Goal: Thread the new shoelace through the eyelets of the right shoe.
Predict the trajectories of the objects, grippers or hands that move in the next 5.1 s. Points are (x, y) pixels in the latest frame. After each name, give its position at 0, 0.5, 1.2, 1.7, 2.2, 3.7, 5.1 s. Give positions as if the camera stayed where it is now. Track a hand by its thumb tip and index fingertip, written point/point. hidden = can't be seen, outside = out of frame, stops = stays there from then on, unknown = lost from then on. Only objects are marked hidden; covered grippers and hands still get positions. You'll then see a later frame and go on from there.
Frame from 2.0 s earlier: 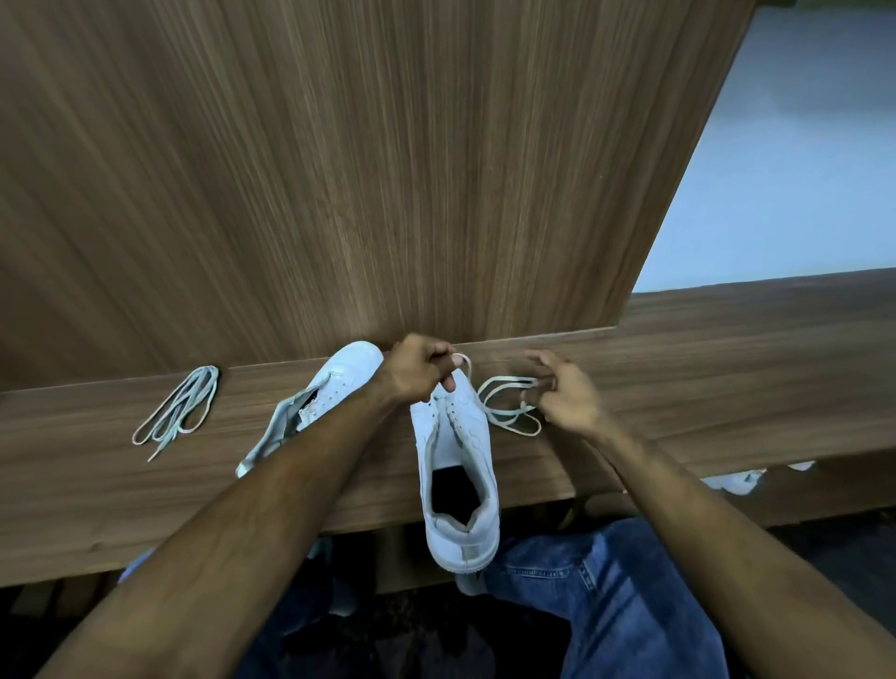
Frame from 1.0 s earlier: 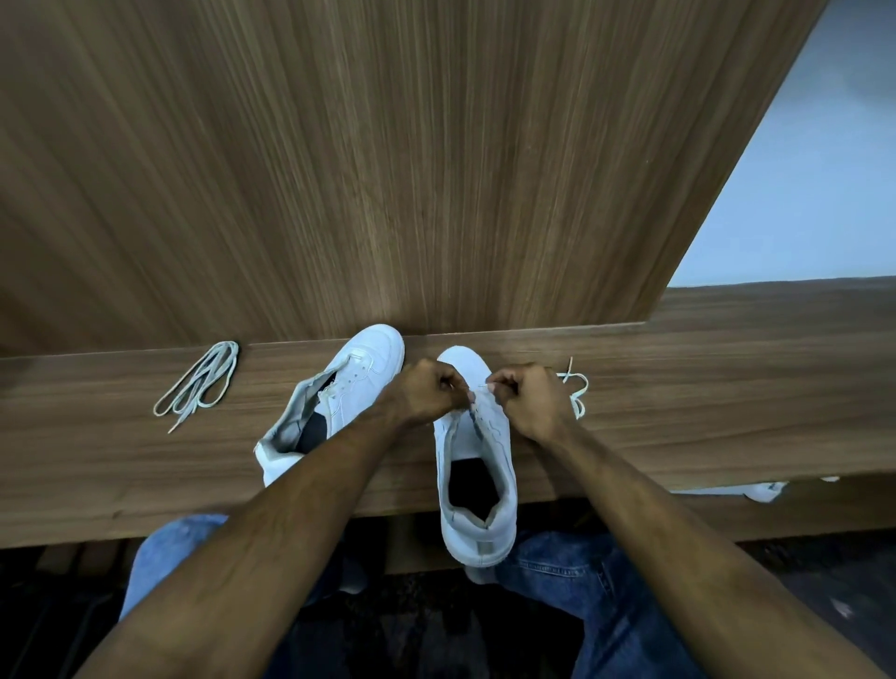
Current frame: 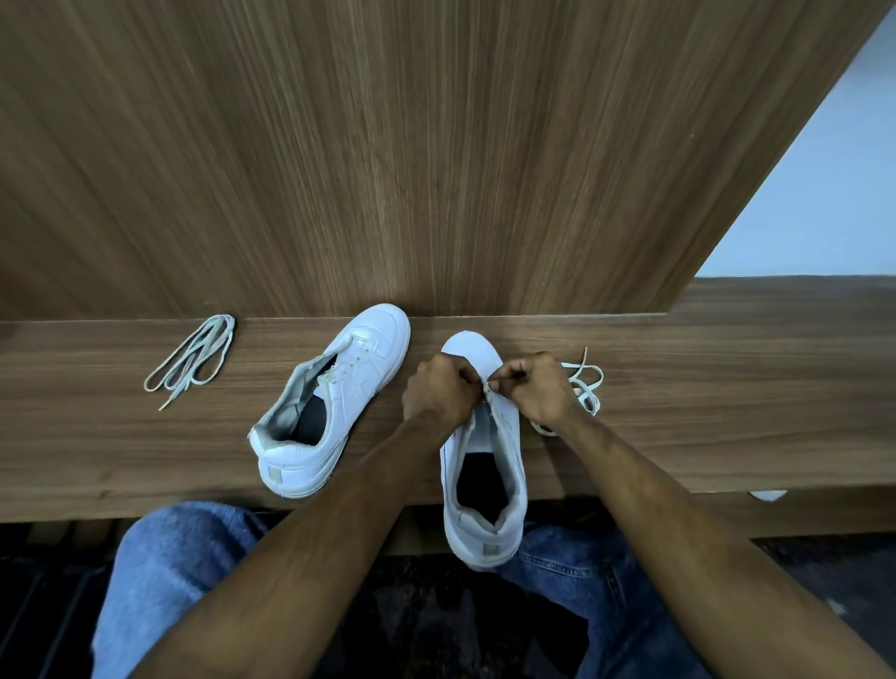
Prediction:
white shoelace: (581, 386) (580, 389) (579, 390) (574, 391) (570, 393) (431, 300) (435, 353)
left hand: (473, 385)/(482, 383) (469, 381)/(472, 389) (466, 397)/(451, 384) (444, 398)/(456, 395) (444, 375)/(437, 390) (371, 218)/(382, 214) (404, 301)/(410, 283)
right hand: (493, 387)/(488, 385) (492, 381)/(484, 374) (476, 382)/(474, 386) (468, 383)/(466, 388) (468, 383)/(464, 387) (461, 406)/(472, 389) (497, 386)/(492, 374)

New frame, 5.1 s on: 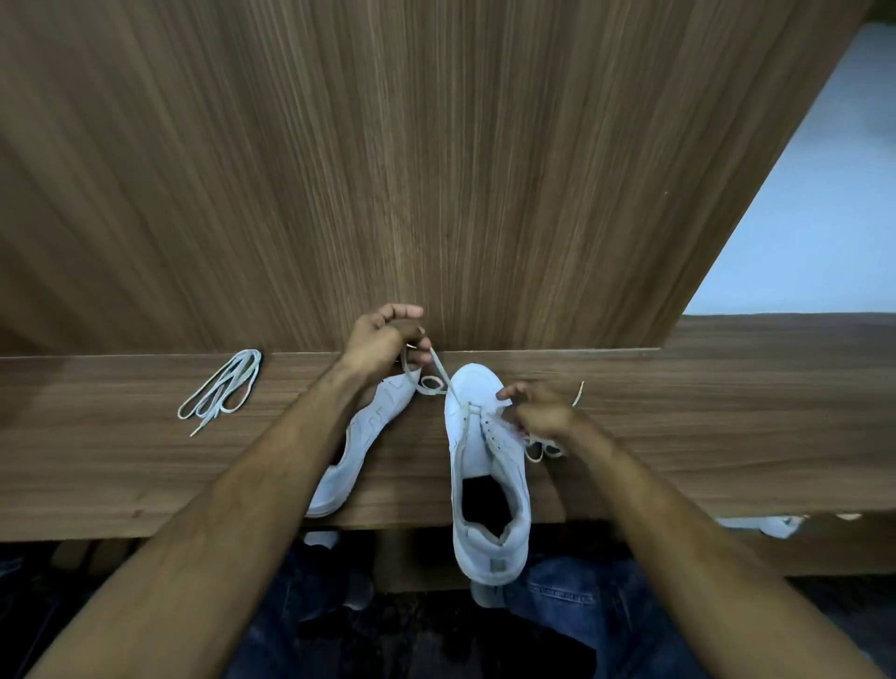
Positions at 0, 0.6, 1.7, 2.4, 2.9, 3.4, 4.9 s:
white shoelace: (445, 381) (510, 285) (530, 204) (486, 410) (497, 418) (530, 352) (537, 371)
left hand: (418, 333)/(424, 318) (474, 187)/(492, 182) (474, 47)/outside (428, 408)/(430, 417) (451, 395)/(452, 406) (464, 265)/(472, 256) (528, 359)/(530, 348)
right hand: (502, 413)/(497, 401) (530, 204)/(529, 177) (573, 34)/(569, 8) (529, 394)/(508, 389) (505, 423)/(488, 413) (534, 259)/(524, 245) (529, 293)/(524, 265)

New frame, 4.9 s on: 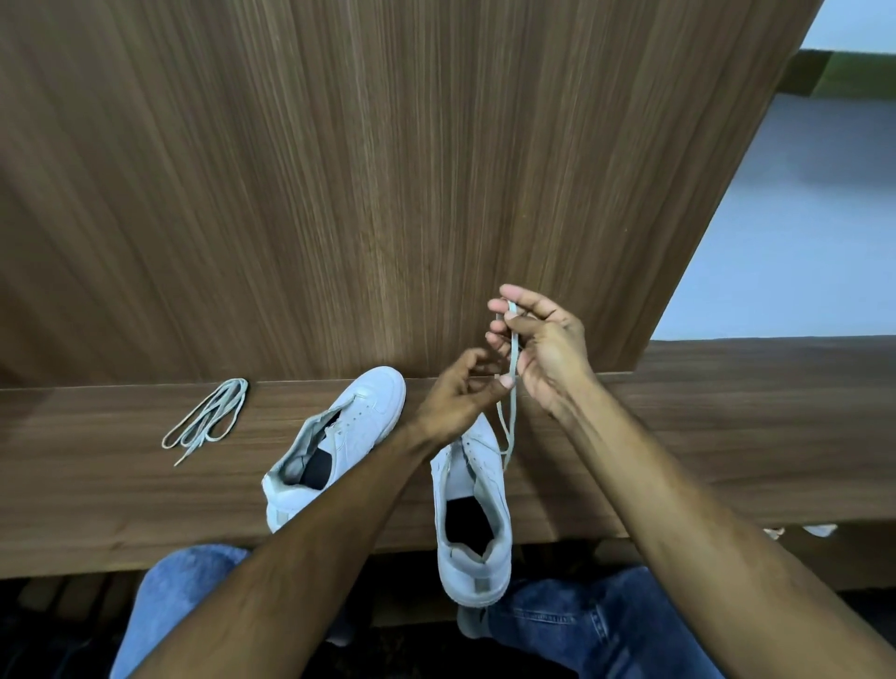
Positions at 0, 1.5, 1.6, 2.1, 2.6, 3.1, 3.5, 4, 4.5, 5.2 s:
white shoelace: (512, 392) (467, 431) (470, 431) (452, 435) (446, 435) (443, 432) (428, 424) (439, 429) (420, 411) (424, 430)
left hand: (504, 382)/(506, 372) (458, 429)/(457, 441) (462, 428)/(461, 442) (430, 450)/(438, 452) (426, 456)/(436, 457) (434, 441)/(440, 448) (363, 384)/(373, 375) (432, 445)/(443, 420) (345, 350)/(357, 342) (405, 406)/(417, 405)
right hand: (503, 320)/(497, 295) (479, 446)/(467, 421) (466, 438)/(450, 435) (462, 442)/(462, 461) (469, 448)/(471, 465) (455, 442)/(453, 457) (450, 458)/(472, 442) (451, 474)/(471, 467) stops

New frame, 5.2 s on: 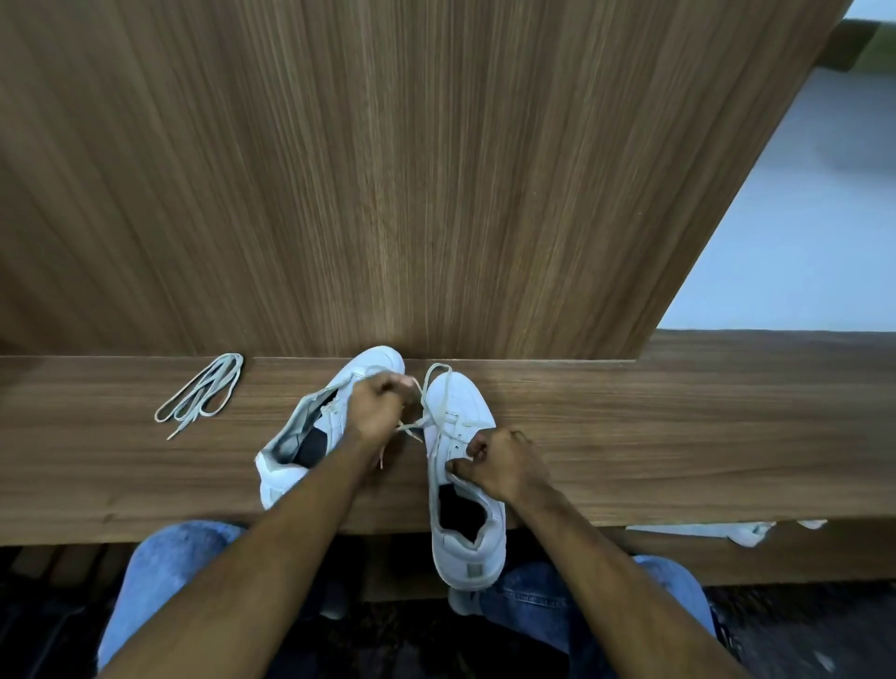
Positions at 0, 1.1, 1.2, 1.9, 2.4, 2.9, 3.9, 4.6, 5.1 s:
white shoelace: (423, 413) (410, 427) (409, 435) (420, 425) (445, 417) (460, 404) (439, 419) (415, 398) (414, 398)
left hand: (403, 387)/(416, 388) (397, 390)/(409, 394) (404, 393)/(414, 403) (422, 376)/(425, 368) (460, 383)/(460, 375) (446, 406)/(453, 405) (462, 404)/(477, 402) (457, 423)/(459, 429) (460, 420)/(464, 417)
right hand: (447, 460)/(466, 449) (446, 459)/(468, 443) (444, 460)/(465, 444) (454, 452)/(466, 449) (454, 412)/(453, 426) (481, 401)/(481, 404) (445, 455)/(462, 444) (495, 455)/(475, 451) (489, 428)/(473, 418)

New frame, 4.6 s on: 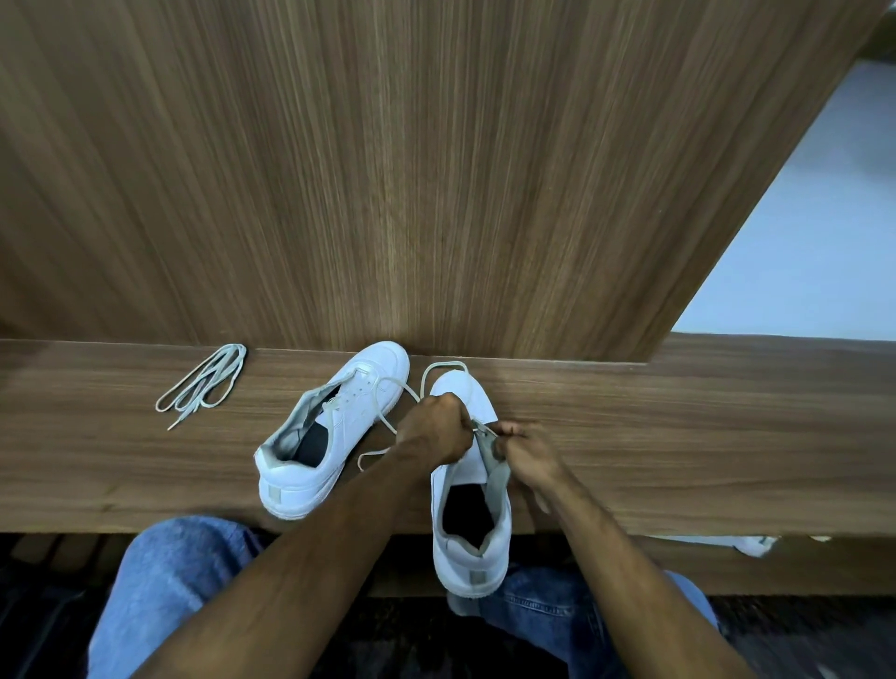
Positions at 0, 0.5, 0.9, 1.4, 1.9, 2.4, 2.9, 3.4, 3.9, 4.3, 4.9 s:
white shoelace: (420, 396) (419, 396) (422, 393) (521, 410) (464, 418) (533, 401) (499, 434) (513, 404) (478, 426) (475, 425) (530, 414)
left hand: (462, 423)/(464, 429) (465, 421)/(469, 417) (470, 423)/(475, 426) (460, 432)/(437, 420) (465, 430)/(441, 425) (467, 431)/(431, 417) (459, 429)/(429, 425) (452, 419)/(440, 447) (437, 426)/(440, 434) (420, 417)/(419, 421) (535, 391)/(550, 411)
right hand: (500, 458)/(480, 452) (495, 429)/(478, 419) (490, 427)/(475, 428) (635, 377)/(623, 381) (487, 427)/(476, 436) (616, 346)/(616, 339) (483, 438)/(478, 436) (556, 399)/(556, 375) (486, 427)/(486, 425) (504, 432)/(502, 434) (523, 331)/(522, 315)

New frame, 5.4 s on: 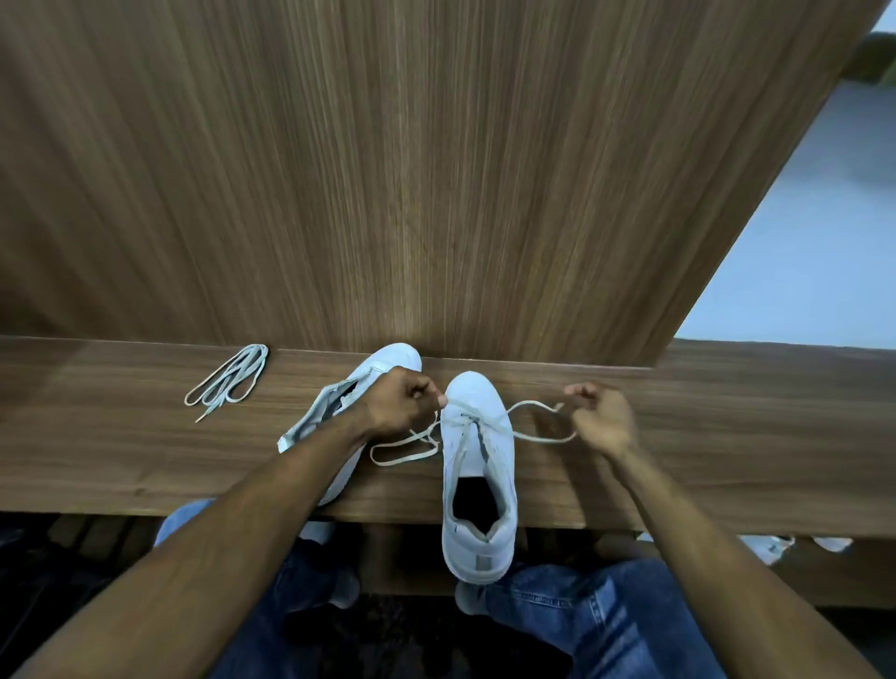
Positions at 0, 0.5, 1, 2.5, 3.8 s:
white shoelace: (497, 420) (501, 413) (473, 416) (418, 417) (447, 424)
left hand: (447, 397)/(437, 411) (444, 406)/(435, 423) (473, 425)/(467, 426) (377, 341)/(388, 337) (454, 437)/(452, 443)
right hand: (562, 413)/(558, 401) (566, 411)/(555, 413) (486, 413)/(473, 412) (482, 448)/(501, 450) (487, 446)/(503, 462)

